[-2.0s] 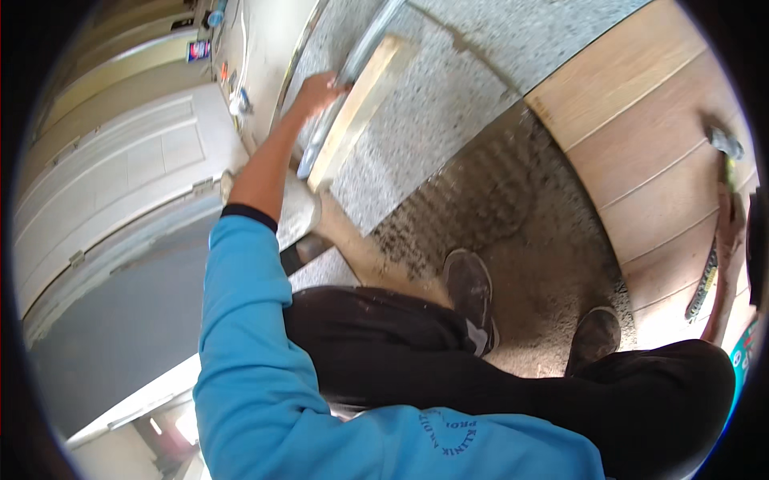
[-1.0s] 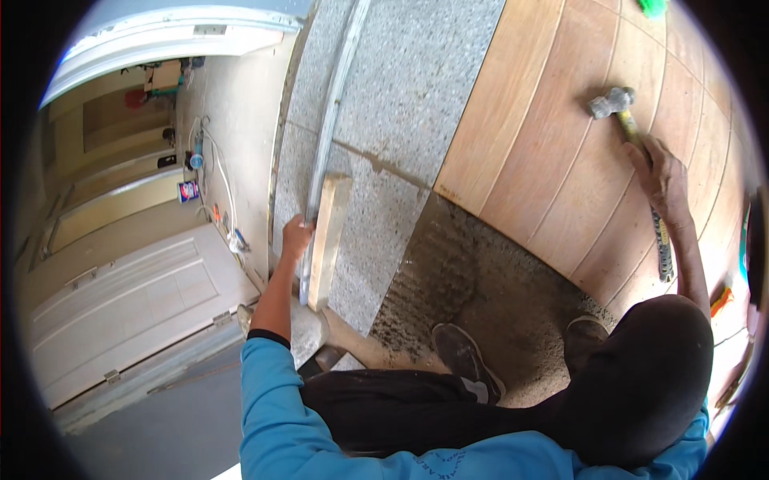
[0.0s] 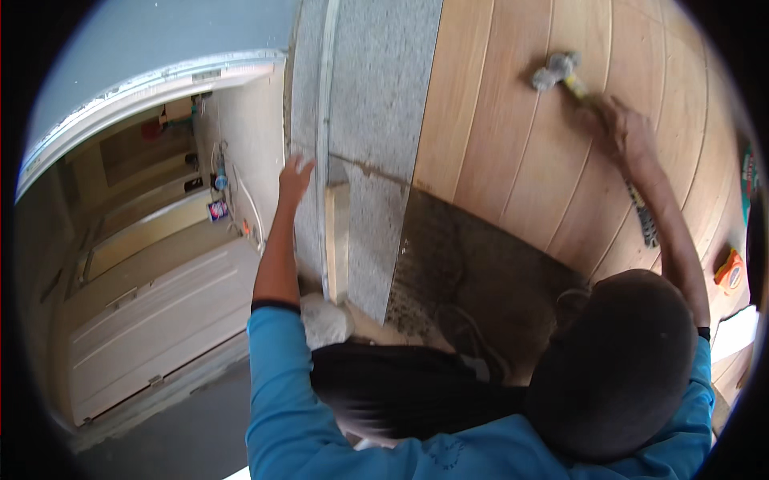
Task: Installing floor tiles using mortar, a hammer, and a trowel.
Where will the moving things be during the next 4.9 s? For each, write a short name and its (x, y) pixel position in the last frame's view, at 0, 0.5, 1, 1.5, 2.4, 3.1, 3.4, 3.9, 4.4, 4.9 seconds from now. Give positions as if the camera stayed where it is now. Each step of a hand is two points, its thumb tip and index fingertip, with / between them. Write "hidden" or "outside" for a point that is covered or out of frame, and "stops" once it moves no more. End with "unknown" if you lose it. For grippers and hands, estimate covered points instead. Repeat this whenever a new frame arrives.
hammer with yellow and black handle: (607, 134) (612, 132) (615, 132) (620, 134) (633, 115) (618, 74) (431, 46) (326, 230) (341, 229) (331, 230)
long thin metal straightedge: (324, 132) (322, 124) (322, 130) (323, 140) (336, 145) (330, 140) stops
left hand: (314, 162)/(299, 155) (330, 123)/(321, 121) (330, 123)/(320, 122) (332, 144)/(321, 141) (337, 242)/(327, 234) (346, 247)/(330, 244) (351, 239)/(335, 235) (347, 239)/(332, 234) (349, 240)/(336, 239) (350, 240)/(337, 241)
right hand: (587, 113)/(594, 102) (590, 114)/(601, 106) (592, 112)/(604, 108) (597, 111)/(607, 100) (614, 101)/(634, 102) (606, 75)/(627, 83) (420, 60)/(421, 44) (331, 237)/(338, 226) (345, 237)/(355, 227) (339, 243)/(349, 232)

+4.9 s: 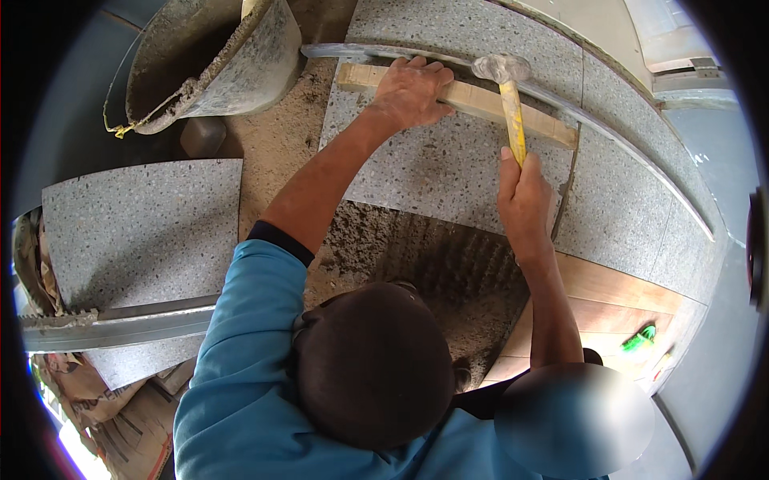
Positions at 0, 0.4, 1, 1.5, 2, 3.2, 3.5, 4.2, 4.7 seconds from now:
hammer with yellow and black handle: (517, 138) (503, 146) (498, 139) (469, 132) (490, 120) (461, 124) stops
left hand: (447, 110)/(442, 83) (446, 110)/(441, 83) (429, 105)/(427, 75) (419, 106)/(414, 77) (499, 138)/(497, 91) (505, 127)/(504, 97) stops
right hand: (502, 156)/(513, 171) (503, 156)/(514, 171) (491, 151)/(505, 163) (463, 146)/(478, 158) (484, 136)/(499, 149) (453, 137)/(475, 144) (454, 134)/(476, 143) (451, 140)/(473, 148) (452, 134)/(475, 142)

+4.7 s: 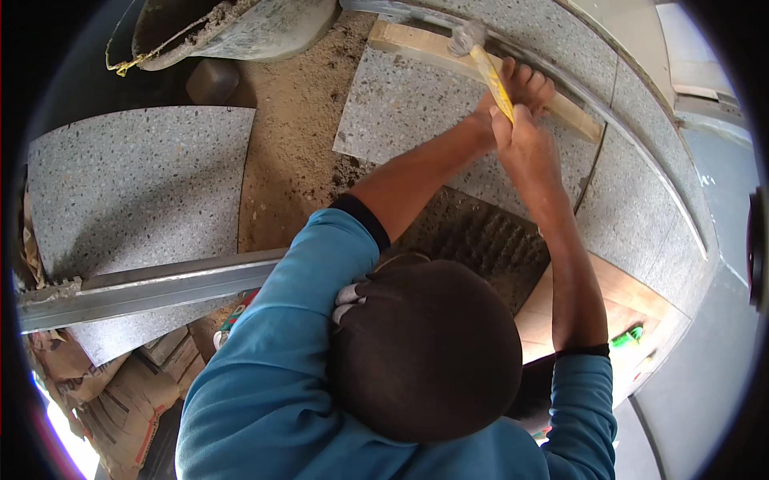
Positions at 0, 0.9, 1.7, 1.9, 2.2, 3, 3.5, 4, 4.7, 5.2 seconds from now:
hammer with yellow and black handle: (502, 101) (490, 129) (518, 146) (524, 160) (511, 158) (499, 156) (490, 154) (579, 130) (586, 55) (585, 52)
long wooden block: (491, 68) (484, 98) (489, 106) (490, 118) (494, 120) (489, 120) (489, 121) (523, 53) outside outside
left hand: (535, 111)/(545, 85) (524, 126)/(534, 105) (526, 139)/(544, 112) (525, 154)/(541, 126) (519, 144)/(527, 120) (522, 148)/(532, 127) (524, 148)/(535, 130) (555, 91)/(569, 60) (534, 15)/outside unknown
right hand: (494, 110)/(513, 122) (486, 135)/(508, 144) (511, 161)/(525, 169) (520, 173)/(532, 181) (508, 177)/(523, 182) (495, 172)/(513, 182) (488, 169)/(507, 177) (571, 153)/(581, 173) (581, 54)/(584, 74) (575, 52)/(580, 72)

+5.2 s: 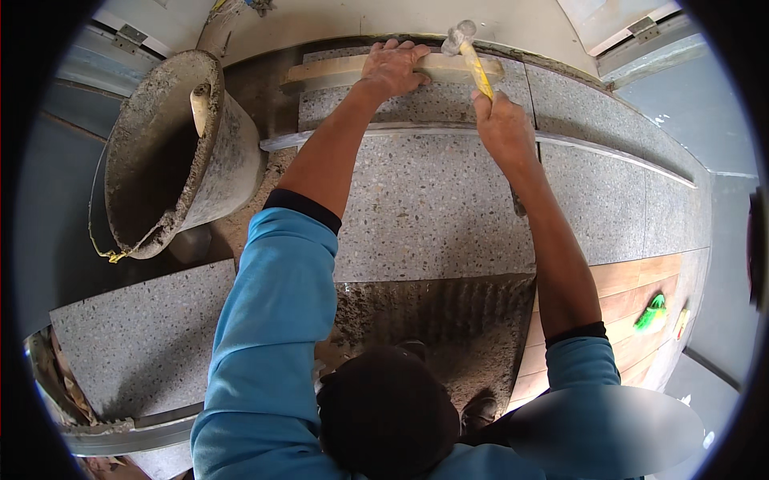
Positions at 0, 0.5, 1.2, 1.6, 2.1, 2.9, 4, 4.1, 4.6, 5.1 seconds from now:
hammer with yellow and black handle: (485, 89) (484, 89) (501, 87) (512, 85) (502, 86) (504, 86) (602, 200) (605, 242) (607, 282) (592, 277)
long wooden block: (396, 64) (394, 65) (408, 59) (405, 61) (406, 59) (407, 59) (404, 59) (406, 57) (445, 48) (408, 45)
right hand: (476, 96)/(490, 111) (479, 95)/(490, 110) (483, 96)/(492, 112) (490, 95)/(497, 110) (481, 90)/(488, 108) (486, 95)/(488, 108) (577, 189)/(564, 202) (589, 224)/(573, 236) (595, 270)/(580, 282) (581, 265)/(567, 281)

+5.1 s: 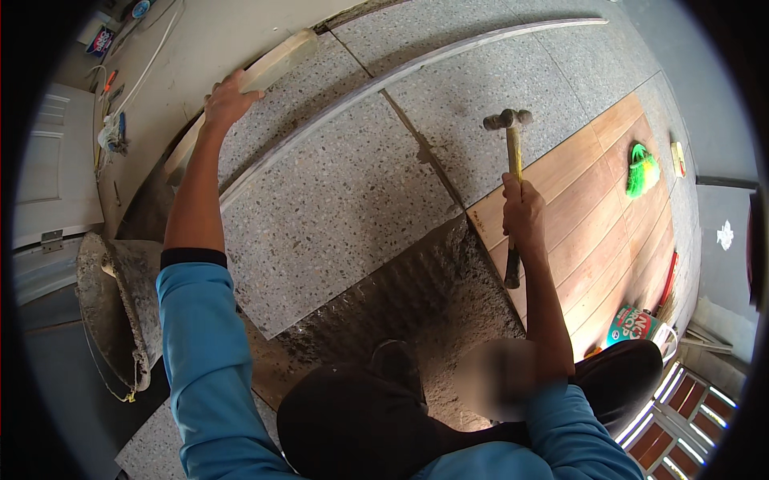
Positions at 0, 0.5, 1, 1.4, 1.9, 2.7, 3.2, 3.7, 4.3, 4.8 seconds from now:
hammer with yellow and black handle: (515, 184) (514, 186) (480, 185) (537, 191) (578, 216) (551, 259) stops
long wooden block: (232, 96) (259, 72) (215, 115) (214, 110) (349, 203) (332, 219) stops
long thin metal straightedge: (382, 82) (382, 82) (382, 82) (382, 82) (382, 82) (377, 76) (375, 74) (374, 74) (369, 74) (366, 67)
left hand: (261, 93)/(242, 67) (292, 74)/(274, 48) (246, 111)/(226, 88) (261, 96)/(240, 68) (361, 219)/(351, 191) (265, 162)/(256, 146) (263, 149)/(251, 137) (252, 152)/(243, 138) (253, 153)/(242, 140) (266, 128)/(255, 116)
right hand: (509, 174)/(507, 199) (510, 176)/(507, 198) (480, 169)/(483, 192) (536, 168)/(531, 188) (570, 194)/(563, 208) (400, 66)/(394, 55) (397, 67)/(396, 56) (394, 64)/(392, 59) (400, 61)/(393, 44) (423, 50)/(416, 31)

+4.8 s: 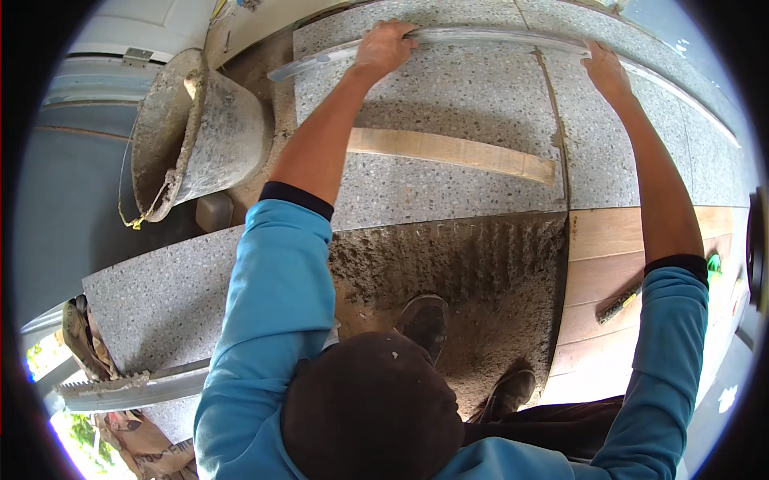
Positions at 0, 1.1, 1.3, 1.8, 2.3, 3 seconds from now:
hammer with yellow and black handle: (627, 298) (627, 298) (627, 298) (627, 298) (627, 298) (647, 290)
long wooden block: (447, 149) (447, 149) (438, 138) (431, 135) (433, 138) (427, 136)
long thin metal straightedge: (535, 38) (516, 52) stops
left hand: (415, 43)/(409, 28) (478, 114)/(473, 86) (518, 164)/(504, 124) (508, 182)/(502, 125) (509, 178)/(505, 125) (443, 164)/(432, 122)
right hand: (585, 56)/(585, 36) (633, 199)/(635, 195) (639, 253)/(642, 244) (612, 249)/(616, 243) (550, 212)/(553, 186) (639, 269)/(642, 263)

